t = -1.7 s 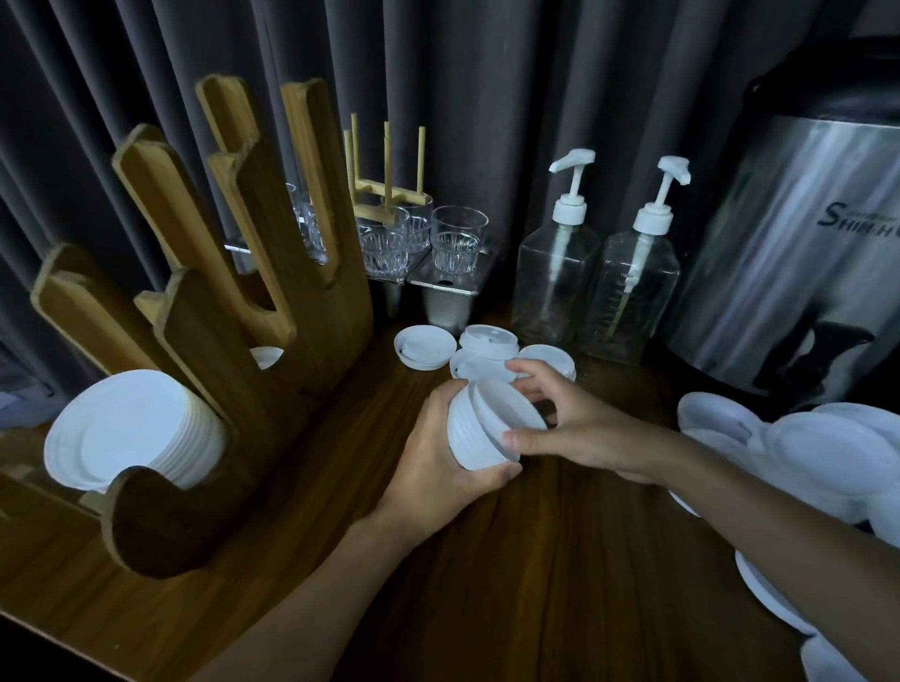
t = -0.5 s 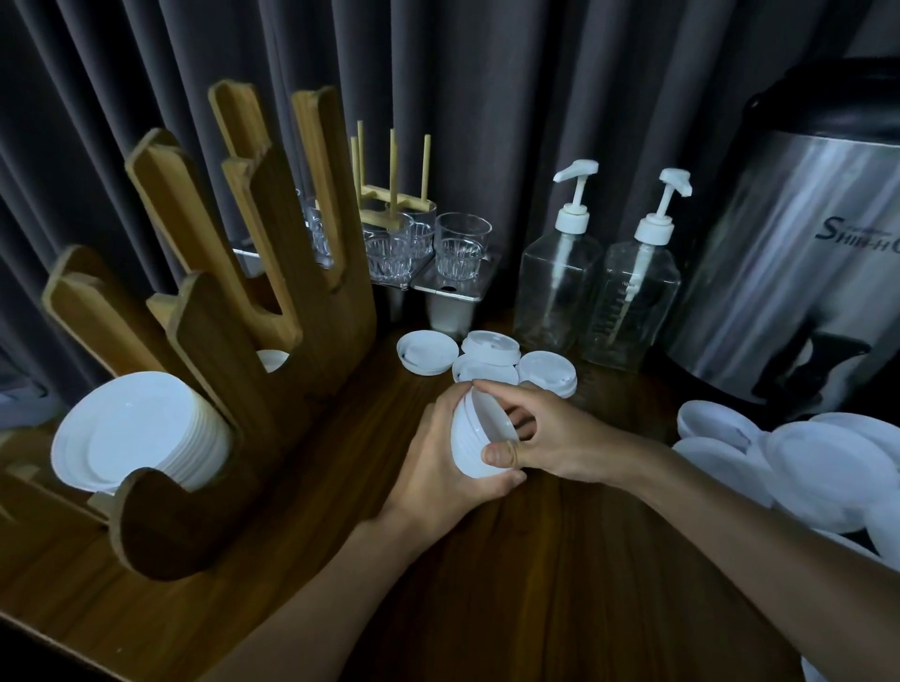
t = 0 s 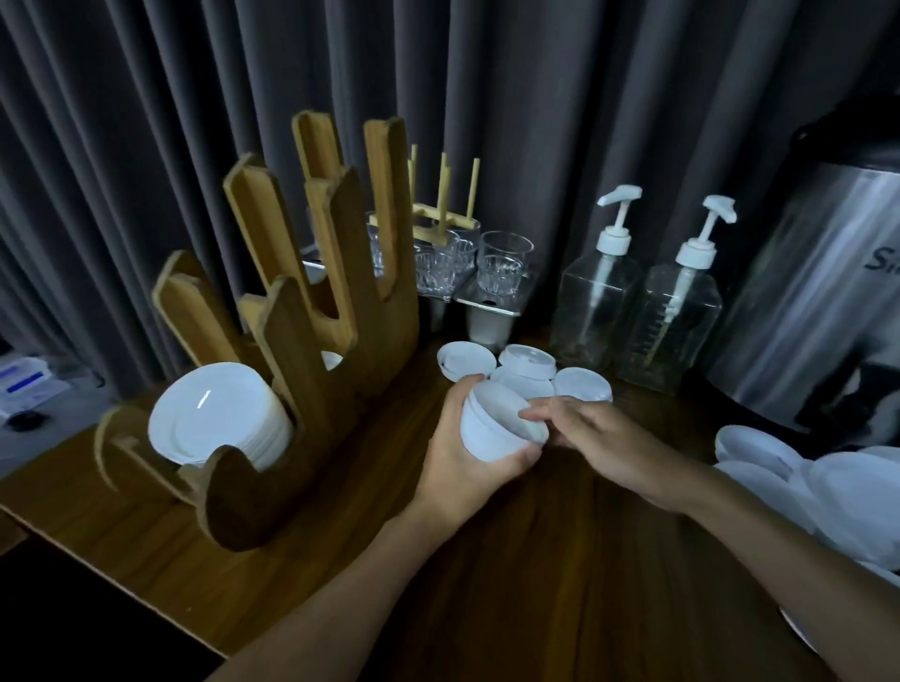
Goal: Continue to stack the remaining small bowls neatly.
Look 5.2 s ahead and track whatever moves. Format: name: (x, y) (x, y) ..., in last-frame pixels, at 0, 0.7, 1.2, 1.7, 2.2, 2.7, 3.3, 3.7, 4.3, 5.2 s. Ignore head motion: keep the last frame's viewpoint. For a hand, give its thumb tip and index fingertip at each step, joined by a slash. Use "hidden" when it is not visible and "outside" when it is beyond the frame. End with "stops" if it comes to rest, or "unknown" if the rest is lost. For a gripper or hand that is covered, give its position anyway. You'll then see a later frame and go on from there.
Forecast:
stack of small white bowls: (499, 422) (292, 332) (166, 370) (206, 392) (210, 393) (202, 398) stops
small white bowl: (582, 385) (582, 385) (582, 385) (582, 385) (582, 385) (582, 385) (582, 385) (582, 385) (578, 420) (478, 427)
left hand: (540, 453)/(495, 379) (229, 301)/(239, 237) (54, 335)/(114, 295) (123, 366)/(162, 332) (145, 367)/(173, 335) (142, 368)/(152, 333) (379, 393)/(385, 363) (501, 460)/(495, 433) (514, 461)/(502, 428) (504, 440)/(458, 397)
right hand: (544, 409)/(514, 416) (296, 414)/(302, 310) (191, 432)/(181, 344) (247, 442)/(239, 380) (254, 438)/(244, 379) (258, 439)/(245, 381) (386, 424)/(382, 356) (559, 429)/(572, 386) (554, 411)/(577, 375) (503, 416)/(489, 399)

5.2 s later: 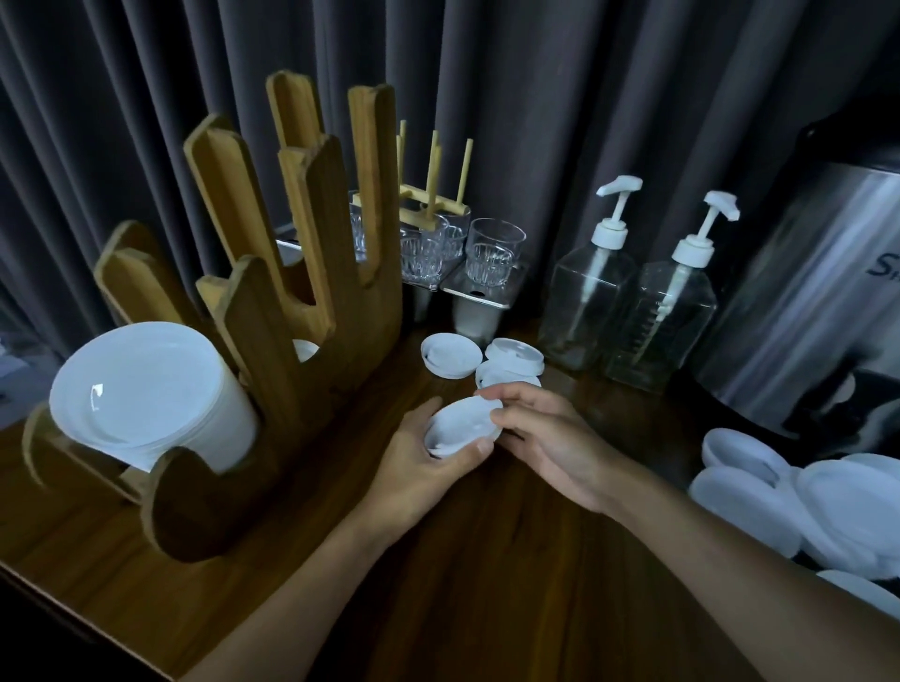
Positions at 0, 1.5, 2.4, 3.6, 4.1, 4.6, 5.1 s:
small white bowl: (463, 426) (468, 431) (458, 441) (473, 442) (478, 447) (482, 450) (467, 445)
small white bowl: (515, 354) (533, 352) (475, 424) (482, 434) (486, 441) (492, 445) hidden
left hand: (491, 443)/(443, 393) (495, 480)/(456, 399) (498, 472)/(454, 398) (510, 469)/(484, 407) (508, 472)/(483, 411) (514, 468)/(487, 411) (501, 482)/(461, 402)
right hand: (490, 416)/(475, 398) (503, 369)/(521, 306) (471, 447)/(475, 399) (481, 444)/(458, 394) (481, 444)/(455, 399) (489, 458)/(460, 400) (479, 415)/(475, 372)

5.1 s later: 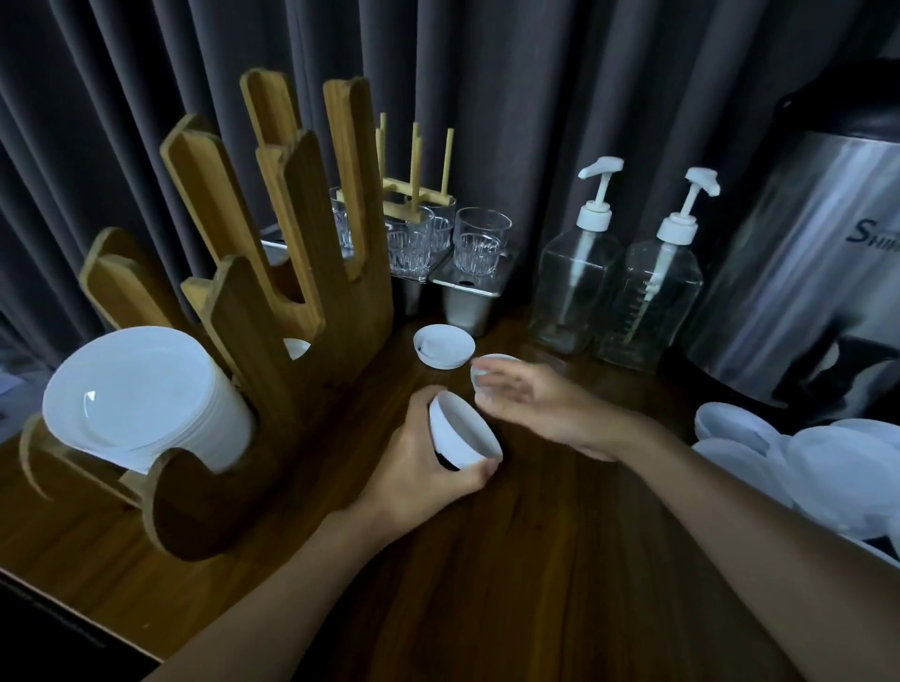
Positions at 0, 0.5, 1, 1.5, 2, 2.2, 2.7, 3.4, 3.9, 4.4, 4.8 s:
small white bowl: (461, 432) (448, 424) (441, 426) (440, 422) (441, 419) (440, 416) (440, 416) (442, 419) (450, 454) (682, 628) outside
small white bowl: (495, 370) (496, 375) (454, 407) (447, 412) hidden hidden hidden hidden hidden hidden hidden
small white bowl: (444, 346) (444, 346) (444, 346) (444, 346) (444, 346) (444, 346) (476, 385) (505, 417) (541, 435) (740, 633) outside
left hand: (496, 466)/(454, 391) (485, 459)/(434, 383) (483, 451)/(433, 381) (482, 449)/(432, 383) (481, 445)/(429, 376) (481, 441)/(422, 373) (478, 443)/(423, 374) (479, 447)/(424, 376) (489, 488)/(438, 407) outside/(700, 560) outside/(766, 623)
right hand: (472, 402)/(467, 361) (475, 394)/(495, 336) (452, 435)/(448, 361) (450, 441)/(440, 371) (436, 406)/(432, 372) (460, 351)/(450, 352) (459, 353)/(460, 354) (490, 438)/(503, 369) (514, 468)/(543, 389) (683, 666)/(696, 506) outside/(736, 569)

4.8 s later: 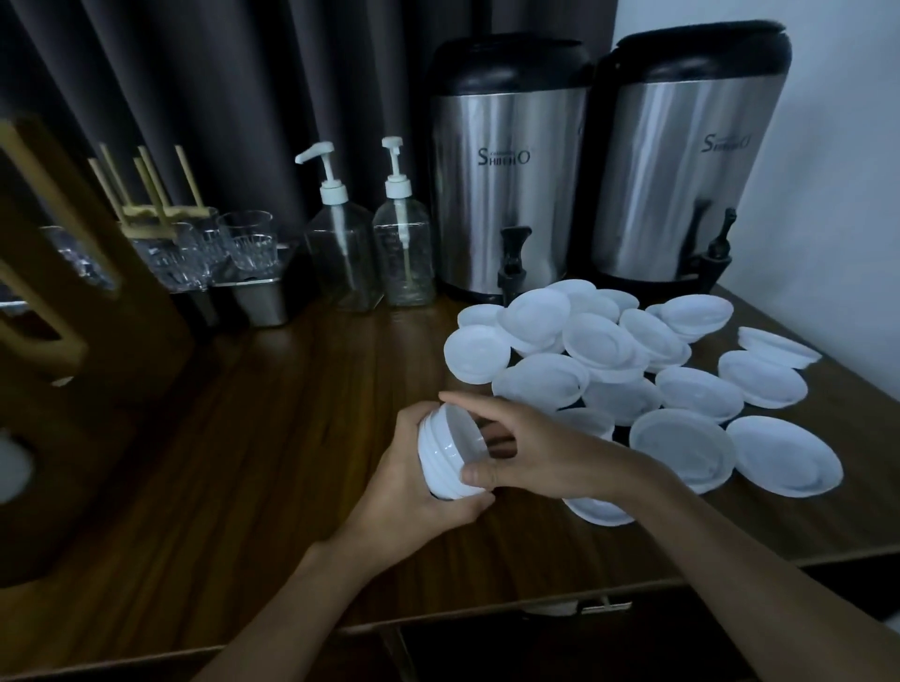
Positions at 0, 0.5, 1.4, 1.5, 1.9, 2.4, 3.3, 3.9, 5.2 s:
small white bowl: (446, 456) (437, 451) (433, 454) (431, 451) (433, 452) (432, 453) (454, 441) (455, 443) (439, 435)
small white bowl: (461, 444) (453, 443) (442, 442) (444, 436) (440, 445) hidden hidden hidden hidden
small white bowl: (584, 423) (584, 423) (584, 423) (584, 423) (584, 423) (584, 423) (559, 432) (566, 431) (454, 427)
left hand: (492, 501)/(451, 410) (482, 488)/(436, 399) (481, 493)/(429, 398) (480, 489)/(428, 395) (481, 488)/(429, 399) (479, 483)/(426, 397) (498, 484)/(444, 395) (499, 488)/(445, 395) (489, 471)/(438, 390)
right hand: (456, 470)/(440, 391) (444, 471)/(421, 393) (446, 460)/(417, 391) (450, 458)/(418, 385) (447, 465)/(410, 399) (437, 465)/(404, 396) (533, 459)/(562, 393) (540, 447)/(561, 394) (436, 455)/(434, 388)

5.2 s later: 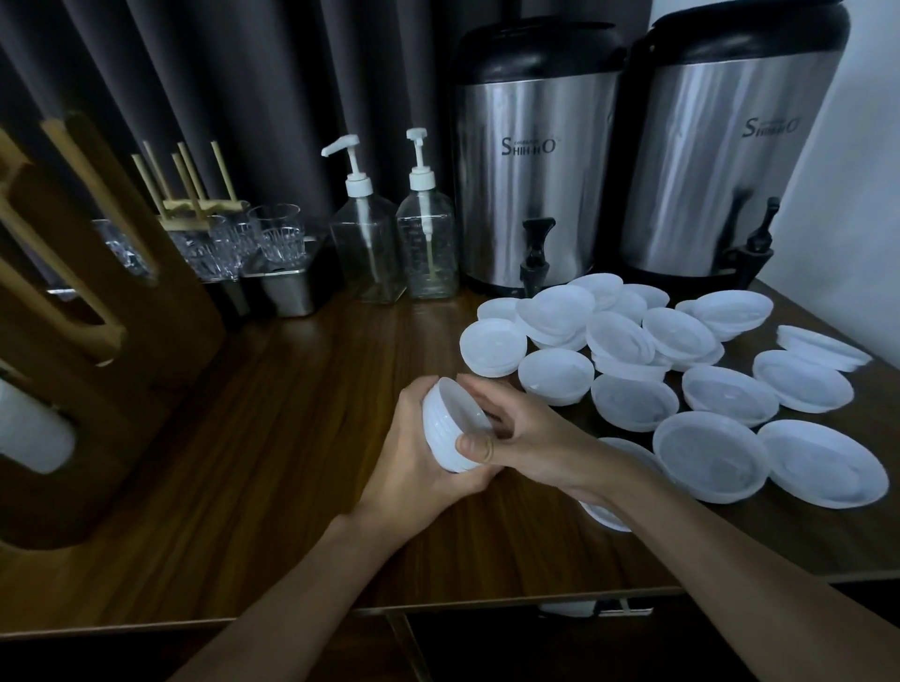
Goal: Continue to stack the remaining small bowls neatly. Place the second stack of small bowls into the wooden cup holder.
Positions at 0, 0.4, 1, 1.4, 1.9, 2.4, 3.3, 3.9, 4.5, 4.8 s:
small white bowl: (451, 426) (462, 433) (494, 439) (496, 438) (474, 418) (367, 376) outside outside outside outside
small white bowl: (622, 485) (622, 485) (622, 485) (576, 423) (491, 405) hidden hidden hidden hidden hidden
left hand: (501, 464)/(451, 381) (508, 468)/(473, 383) (532, 488)/(492, 386) (533, 489)/(491, 387) (518, 468)/(481, 370) (426, 420)/(385, 317) outside outside outside outside
right hand: (447, 445)/(450, 379) (450, 449)/(445, 396) (608, 519)/(567, 427) (559, 459)/(556, 362) (489, 440)/(493, 351) (367, 393)/(381, 327) outside (36, 268)/outside (31, 269)/outside (43, 292)/(32, 280)

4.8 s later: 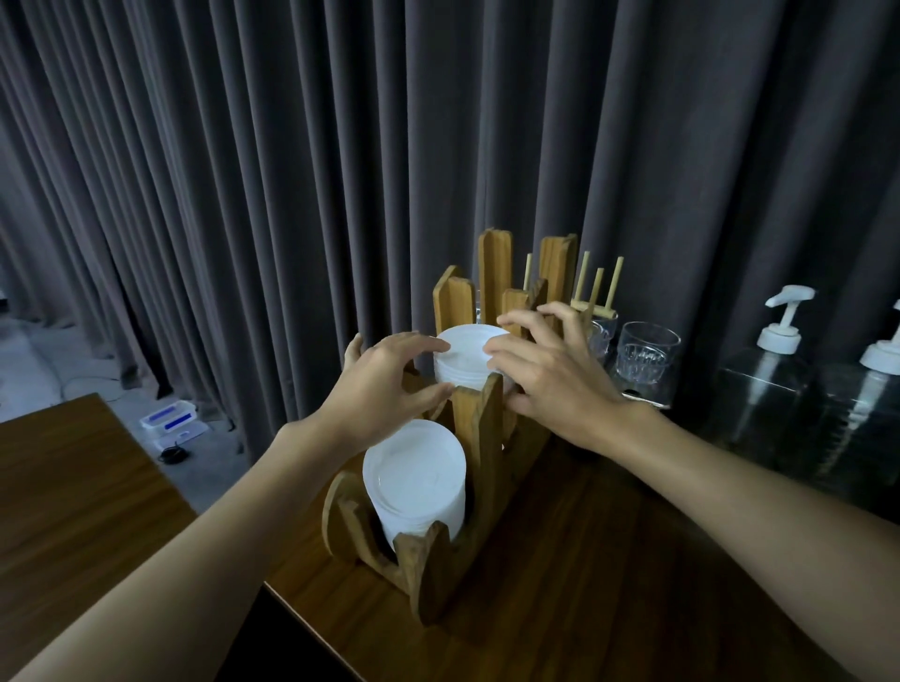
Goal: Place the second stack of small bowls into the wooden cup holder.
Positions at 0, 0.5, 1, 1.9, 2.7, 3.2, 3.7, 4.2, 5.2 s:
small white bowl: (471, 356) (468, 376) (449, 418) (498, 424) stops
left hand: (451, 379)/(447, 339) (441, 388)/(449, 369) (443, 387)/(451, 373) (706, 456)/(706, 423) outside outside outside outside outside
right hand: (505, 383)/(501, 369) (504, 424)/(493, 409) (497, 441)/(482, 418) (692, 494)/(668, 450) outside outside outside outside outside

